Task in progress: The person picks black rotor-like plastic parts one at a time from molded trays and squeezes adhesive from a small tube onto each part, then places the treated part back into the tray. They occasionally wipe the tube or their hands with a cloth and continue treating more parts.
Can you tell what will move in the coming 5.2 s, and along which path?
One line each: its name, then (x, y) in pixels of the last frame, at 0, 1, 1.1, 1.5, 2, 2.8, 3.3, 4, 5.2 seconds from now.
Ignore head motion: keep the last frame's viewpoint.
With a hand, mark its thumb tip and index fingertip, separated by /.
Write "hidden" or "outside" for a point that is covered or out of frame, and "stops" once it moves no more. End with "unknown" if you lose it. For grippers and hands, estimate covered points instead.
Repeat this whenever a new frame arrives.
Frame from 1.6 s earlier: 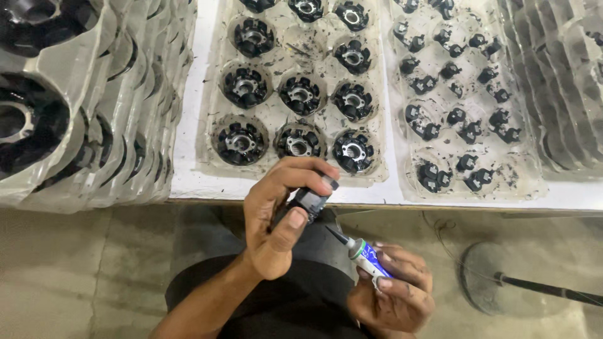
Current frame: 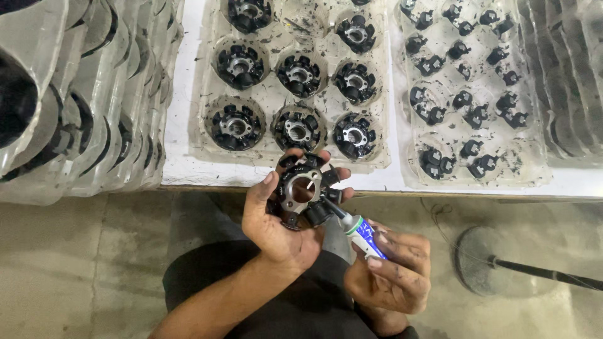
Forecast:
adhesive tube: (364, 236) (372, 194) (370, 179) (366, 186) (370, 179) (374, 222) (359, 225) (357, 219) (353, 187)
black rotor part: (302, 190) outside outside (307, 24) stops
black rotor part: outside outside outside outside (381, 7) (347, 161) (338, 171) (323, 165) (304, 156)
left hand: (267, 175)/(300, 151) outside unknown
right hand: (357, 234)/(376, 258) (373, 202)/(393, 207) (368, 188)/(386, 193) (361, 189)/(375, 198) (366, 182)/(384, 185) (365, 220)/(393, 237) (362, 230)/(369, 244) (362, 225)/(372, 234) (371, 199)/(367, 186)

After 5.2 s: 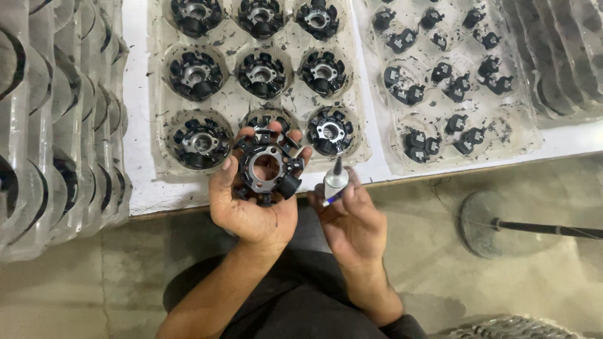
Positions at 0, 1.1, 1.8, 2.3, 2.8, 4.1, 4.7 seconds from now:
adhesive tube: (334, 184) (340, 219) (339, 178) (338, 179) (350, 166) (348, 234) (348, 234)
black rotor part: (267, 168) (282, 180) (265, 39) outside stops
black rotor part: (318, 18) (318, 18) (318, 18) (318, 18) (340, 31) (301, 197) (288, 193)
left hand: (226, 160)/(249, 130) (241, 164)/(275, 146) outside (309, 6)/(295, 6) (340, 44)/(322, 43) (286, 203)/(310, 167) (248, 182)/(282, 151)
right hand: (355, 193)/(350, 180) (343, 222)/(354, 235) (330, 185)/(344, 189) (331, 182)/(345, 191) (346, 173)/(363, 176) (353, 239)/(360, 252) (361, 235)/(362, 250)

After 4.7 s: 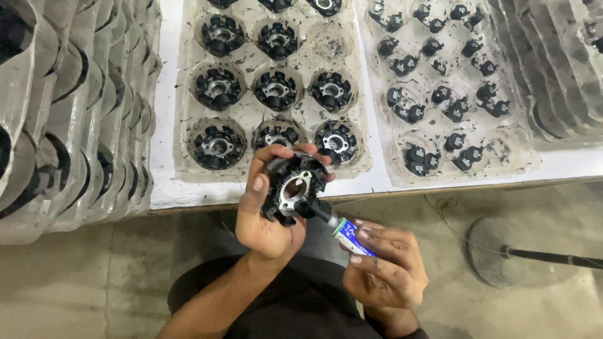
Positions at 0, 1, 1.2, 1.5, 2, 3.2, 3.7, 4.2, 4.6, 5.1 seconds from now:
adhesive tube: (349, 236) (346, 220) (367, 218) (368, 171) (358, 184) (359, 190) (379, 200) (362, 229) (352, 250) (352, 247)
black rotor part: (295, 188) (293, 183) (293, 151) (333, 32) (331, 44) stops
black rotor part: (325, 3) (325, 3) (325, 3) (325, 3) (325, 4) (293, 167) (296, 186) (295, 193) (298, 211) (299, 204)
left hand: (260, 179)/(292, 155) (257, 165)/(289, 154) (258, 131)/(291, 123) (327, 5)/(325, 2) (342, 10)/outside (275, 178)/(287, 140) (284, 193)/(298, 158) (288, 205)/(300, 169) (308, 225)/(315, 187) (306, 211)/(315, 179)
right hand: (361, 239)/(361, 251) (351, 226)/(361, 235) (364, 219)/(382, 230) (365, 176)/(377, 183) (354, 185)/(364, 194) (374, 197)/(360, 188) (388, 205)/(370, 192) (354, 234)/(378, 248) (347, 255)/(358, 272) (351, 253)/(355, 266)

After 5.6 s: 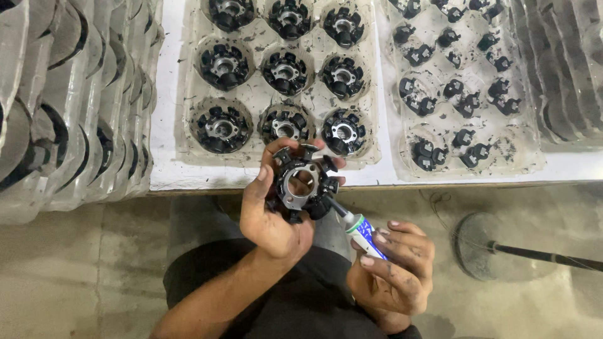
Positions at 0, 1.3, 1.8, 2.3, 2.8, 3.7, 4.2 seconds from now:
adhesive tube: (364, 236) (371, 165) (356, 190) (349, 199) (354, 181) (369, 215) (357, 252)
black rotor part: (301, 183) (325, 25) outside stops
black rotor part: outside outside outside outside outside (278, 126) (316, 195)
left hand: (263, 170)/(296, 144) outside outside outside outside (245, 115)/(276, 84) (298, 210)/(320, 177)
right hand: (358, 236)/(369, 258) (367, 167)/(373, 178) (343, 202)/(351, 200) (336, 210)/(344, 208) (341, 195)/(353, 193) (365, 220)/(389, 232) (357, 255)/(375, 277)

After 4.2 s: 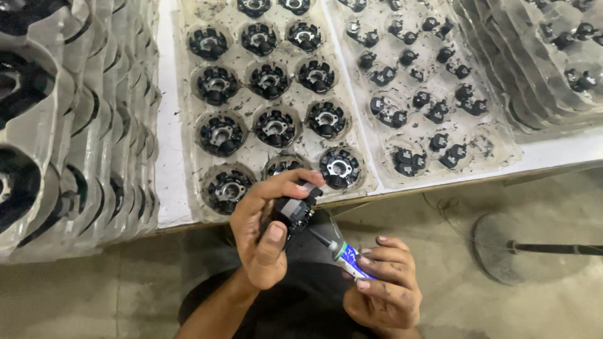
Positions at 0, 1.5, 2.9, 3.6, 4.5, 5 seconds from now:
adhesive tube: (350, 260) (350, 246) (342, 168) (406, 107) (301, 61) (150, 56)
black rotor part: (294, 209) (281, 210) (215, 56) (198, 0) stops
black rotor part: (253, 5) (253, 5) (253, 5) (253, 10) outside hidden
left hand: (281, 224)/(299, 194) (246, 204)/(273, 178) (188, 40)/(204, 42) (258, 44)/(249, 43) (35, 3)/outside outside
right hand: (352, 264)/(368, 280) (354, 253)/(365, 267) (342, 175)/(362, 175) (411, 116)/(432, 107) (307, 64)/(326, 49) (152, 67)/(197, 48)

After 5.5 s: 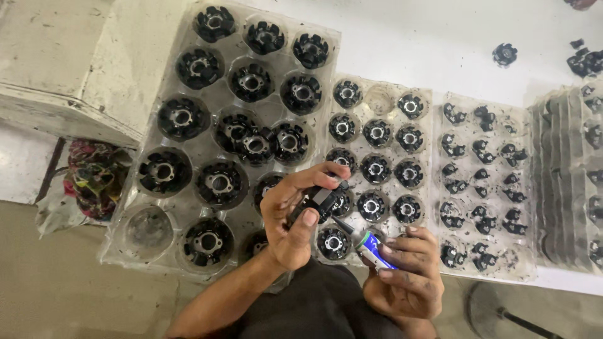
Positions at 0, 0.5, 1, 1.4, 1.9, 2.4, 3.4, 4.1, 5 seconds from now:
adhesive tube: (373, 250) (363, 251) (367, 254) (414, 261) (437, 275) (440, 269) (432, 260) (448, 245) (449, 246)
black rotor part: (316, 202) (314, 188) (318, 190) (364, 202) (389, 218) (391, 237) (410, 221) (369, 113) (397, 100)
black rotor part: (412, 105) (412, 105) (412, 105) (412, 105) (412, 105) (412, 105) (412, 105) (412, 105) (416, 120)
left hand: (314, 210)/(330, 182) (312, 208)/(327, 183) (309, 202)/(326, 183) (309, 200)/(334, 175) (341, 218)/(357, 197) (341, 227)/(363, 212) (355, 214)/(378, 206) (348, 104)/(348, 103) (417, 134)/(406, 120)
right hand: (369, 257)/(389, 270) (362, 263)/(371, 270) (369, 263)/(376, 272) (403, 261)/(431, 279) (434, 277)/(464, 286) (431, 272)/(460, 284) (431, 274)/(446, 275) (449, 249)/(463, 252) (445, 251)/(462, 252)

